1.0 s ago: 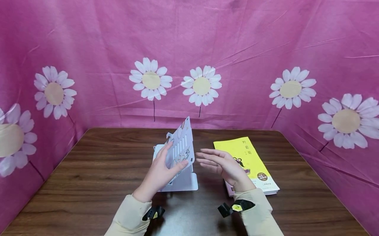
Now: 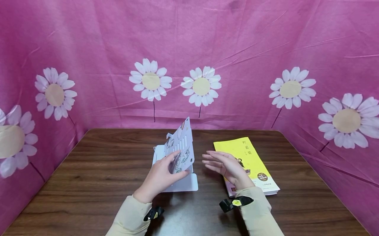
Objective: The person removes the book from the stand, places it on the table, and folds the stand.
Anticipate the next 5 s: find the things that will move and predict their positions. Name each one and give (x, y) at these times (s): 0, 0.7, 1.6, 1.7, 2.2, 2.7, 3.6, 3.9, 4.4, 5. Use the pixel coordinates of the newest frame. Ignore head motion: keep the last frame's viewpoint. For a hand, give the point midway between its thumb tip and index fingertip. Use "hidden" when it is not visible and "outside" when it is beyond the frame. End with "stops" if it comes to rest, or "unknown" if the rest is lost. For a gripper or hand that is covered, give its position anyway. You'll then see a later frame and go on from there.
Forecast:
white folding book stand with unicorn print: (179, 156) (176, 158) (164, 161) (164, 161) (165, 161) (165, 161) (168, 161) (171, 160) (174, 159) (177, 157)
left hand: (188, 162) (181, 161) (164, 158) (164, 158) (165, 158) (165, 158) (171, 159) (174, 160) (178, 161) (183, 164)
right hand: (211, 154) (206, 158) (197, 163) (196, 164) (193, 168) (191, 170) (192, 169) (193, 168) (196, 162) (195, 160)

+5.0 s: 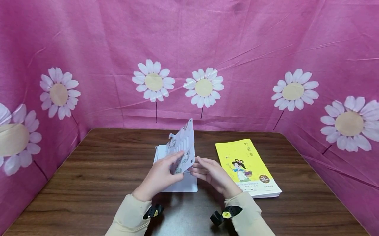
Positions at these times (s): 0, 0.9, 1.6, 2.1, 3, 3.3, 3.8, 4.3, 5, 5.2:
white folding book stand with unicorn print: (179, 157) (181, 157) (181, 159) (181, 162) (180, 165) stops
left hand: (185, 164) (193, 173) (195, 175) (184, 162) (162, 155) (160, 155) (159, 161) stops
right hand: (197, 160) (203, 154) (207, 158) (208, 161) (209, 167) (209, 169) stops

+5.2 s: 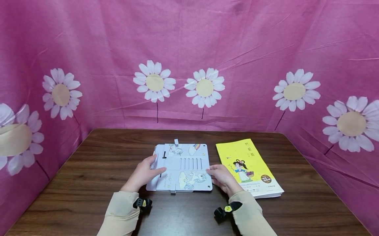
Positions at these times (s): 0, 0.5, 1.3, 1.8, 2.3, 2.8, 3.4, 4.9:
left hand: (162, 163) (165, 164) (168, 168) (168, 172) (168, 172) (167, 170) (165, 167) unknown
right hand: (209, 171) (209, 172) (209, 172) (209, 172) (209, 171) (209, 171) (210, 171) (211, 182)

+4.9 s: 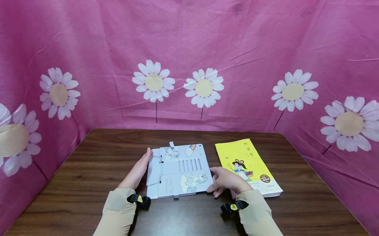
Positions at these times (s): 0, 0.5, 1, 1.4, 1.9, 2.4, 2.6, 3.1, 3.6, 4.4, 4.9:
right hand: (210, 182) (212, 180) (215, 177) (218, 171) (219, 168) (216, 167) (216, 167) (219, 164) (220, 162) (216, 162) (216, 164)

